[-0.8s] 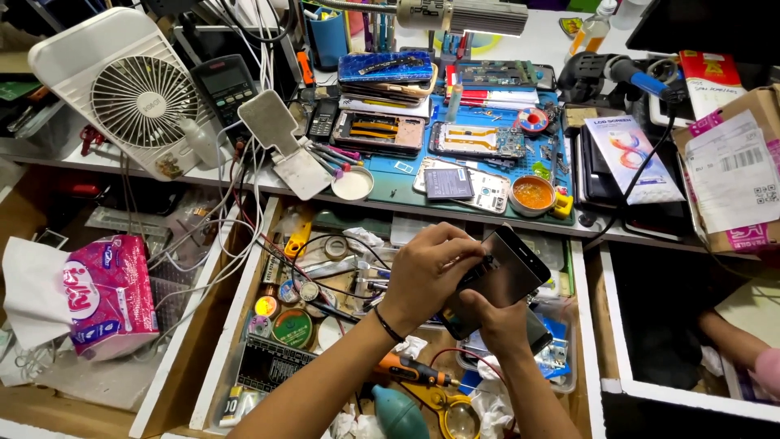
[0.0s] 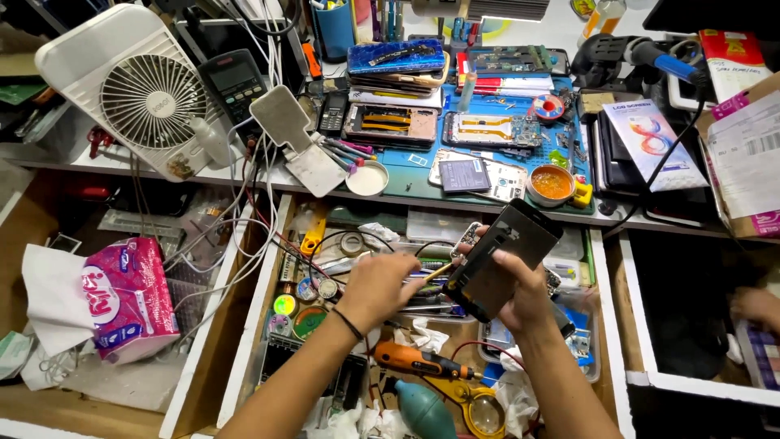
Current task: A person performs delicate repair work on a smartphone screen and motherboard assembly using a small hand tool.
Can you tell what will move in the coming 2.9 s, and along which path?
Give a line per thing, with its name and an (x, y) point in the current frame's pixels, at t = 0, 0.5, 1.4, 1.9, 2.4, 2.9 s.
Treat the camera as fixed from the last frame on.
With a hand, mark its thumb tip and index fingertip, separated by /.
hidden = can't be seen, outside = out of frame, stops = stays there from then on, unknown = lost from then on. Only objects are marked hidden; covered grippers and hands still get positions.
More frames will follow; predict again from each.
opened smartphone with black screen assembly: (503, 262) (493, 270) (500, 274) (499, 275) (498, 276) (492, 277)
thin gold hand tool: (428, 277) (359, 216) (419, 235) (420, 241) stops
left hand: (421, 282)/(416, 273) (382, 222)/(378, 224) (441, 237)/(423, 233) (441, 231)/(425, 238) (442, 231)/(425, 240) (437, 231)/(419, 242)
right hand: (489, 259)/(482, 232) (488, 261)/(476, 227) (471, 276)/(468, 259) (464, 272)/(465, 260) (461, 267)/(462, 259) (471, 269)/(457, 255)

